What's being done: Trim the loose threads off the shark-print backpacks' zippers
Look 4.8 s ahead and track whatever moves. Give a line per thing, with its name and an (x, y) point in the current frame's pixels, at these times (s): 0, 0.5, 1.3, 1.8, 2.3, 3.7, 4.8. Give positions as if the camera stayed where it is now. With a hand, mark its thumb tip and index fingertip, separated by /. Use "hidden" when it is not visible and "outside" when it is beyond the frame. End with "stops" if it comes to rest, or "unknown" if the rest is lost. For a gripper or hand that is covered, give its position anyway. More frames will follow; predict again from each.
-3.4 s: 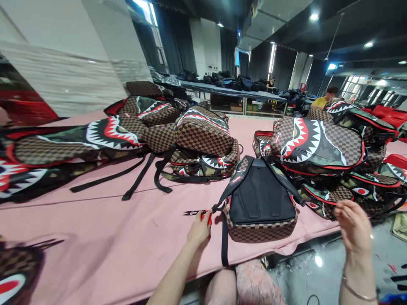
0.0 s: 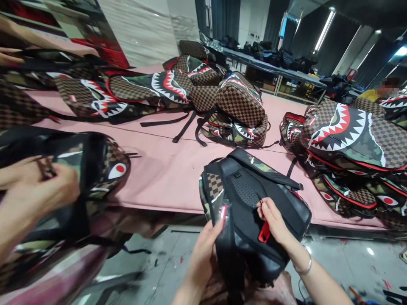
checkered shark-print backpack with black back panel: (256, 216) (252, 216) (252, 215) (251, 215) (249, 216) (247, 218) (247, 219)
thread snips with red handle: (264, 222) (249, 228) (236, 220) (234, 218) (239, 204) (220, 202) (207, 221)
left hand: (229, 220)/(231, 214) (224, 230)/(228, 221) (221, 231)/(225, 222) (219, 230)/(224, 221) (212, 241)/(217, 225) (206, 242)/(208, 223) (208, 243)/(208, 222)
right hand: (261, 206)/(257, 207) (241, 220)/(245, 220) (232, 224)/(234, 224) (231, 222)/(234, 221) (230, 205)/(233, 202) (216, 214)/(218, 208) (205, 234)/(206, 228)

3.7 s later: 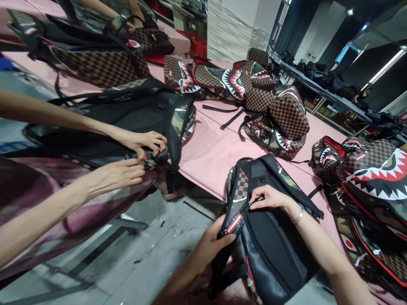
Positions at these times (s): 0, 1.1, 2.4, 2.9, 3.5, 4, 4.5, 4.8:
checkered shark-print backpack with black back panel: (270, 227) (271, 228) hidden (270, 227) (275, 231) stops
thread snips with red handle: (256, 201) (242, 214) (244, 206) (244, 212) (254, 223) (259, 234) (260, 233) (295, 251)
right hand: (251, 211)/(251, 206) (239, 225)/(239, 219) (247, 213)/(246, 206) (245, 222)/(242, 215) (257, 228)/(256, 220) (261, 240)/(260, 231) (263, 240)/(261, 235) (292, 242)/(292, 238)

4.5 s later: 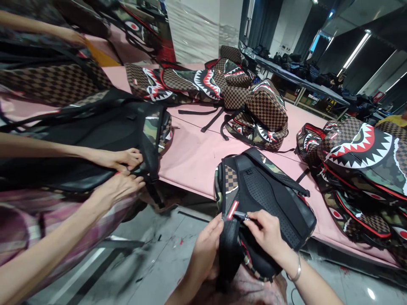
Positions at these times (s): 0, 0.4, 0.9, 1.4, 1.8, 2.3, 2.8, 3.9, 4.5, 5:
checkered shark-print backpack with black back panel: (264, 213) (263, 214) (258, 210) (246, 206) (242, 209) (250, 208) (245, 205) (240, 205) stops
thread snips with red handle: (245, 217) (280, 226) (315, 225) (299, 264) (294, 253) (275, 244) (271, 253) (272, 236) (269, 232) (279, 226)
left hand: (228, 221)/(230, 212) (185, 242)/(179, 229) unknown
right hand: (247, 222)/(247, 218) (277, 219)/(277, 216) (325, 213)/(319, 217) (306, 249)/(300, 249) (282, 252)/(283, 243) (263, 247)/(260, 238) (262, 247)/(255, 246) (271, 240)/(273, 239) (268, 239)/(269, 234) (276, 230)/(273, 228)

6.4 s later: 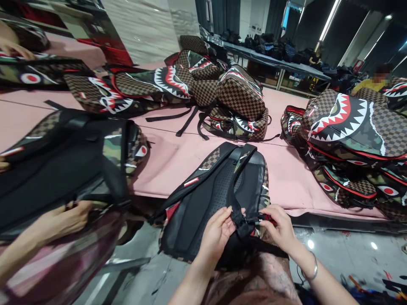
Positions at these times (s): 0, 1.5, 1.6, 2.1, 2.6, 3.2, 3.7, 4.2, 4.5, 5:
checkered shark-print backpack with black back panel: (218, 203) hidden (202, 220) (206, 221) (209, 221) (219, 210) (222, 209) (217, 215) stops
thread snips with red handle: (262, 217) hidden hidden hidden (272, 252) (267, 238) (270, 261) (264, 267) (284, 252) (249, 266)

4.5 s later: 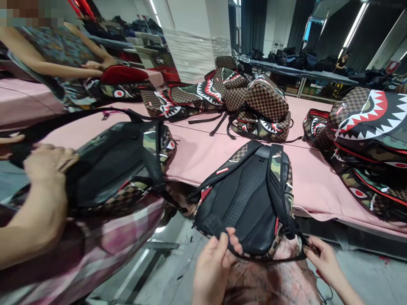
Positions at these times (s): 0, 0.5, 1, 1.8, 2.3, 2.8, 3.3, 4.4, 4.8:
checkered shark-print backpack with black back panel: (247, 200) (247, 196) (248, 194) (249, 194) (250, 193) (252, 193) (251, 192) (248, 201) (281, 191)
thread snips with red handle: (310, 247) (275, 247) (277, 244) (280, 245) (280, 226) (280, 248) (277, 245) (288, 255) (289, 255)
left hand: (228, 230)/(229, 230) (256, 245)/(258, 262) (260, 248)/(261, 256) (259, 245)/(259, 253) (262, 253)/(261, 248) (252, 241)/(250, 238) (255, 246)/(252, 242) (194, 231)/(195, 228) (243, 244)/(245, 240)
right hand: (303, 248)/(311, 255) (272, 257)/(273, 249) (271, 249)/(274, 246) (276, 248)/(278, 247) (268, 224)/(273, 234) (279, 254)/(275, 244) (274, 253)/(269, 244) (280, 261)/(279, 258) unknown

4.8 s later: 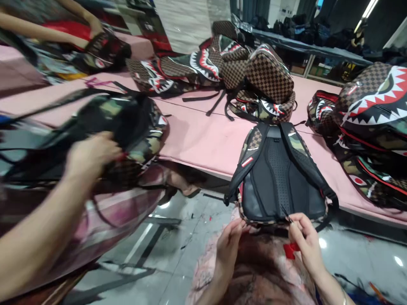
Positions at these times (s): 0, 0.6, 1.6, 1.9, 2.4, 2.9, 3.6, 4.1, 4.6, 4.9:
checkered shark-print backpack with black back panel: (280, 176) (284, 174) (286, 173) (285, 172) (286, 172) (291, 179) (285, 172) stops
thread snips with red handle: (285, 239) (285, 238) (277, 231) (278, 231) (291, 234) (285, 245) (280, 231) (280, 229) stops
left hand: (238, 226)/(240, 222) (266, 227)/(265, 232) (264, 226)/(264, 223) (265, 228)/(266, 226) (271, 223)/(270, 221) (258, 224)/(263, 225) (265, 222)/(264, 218) (268, 217)/(266, 218) (265, 220)/(265, 218) (270, 221)/(269, 217)

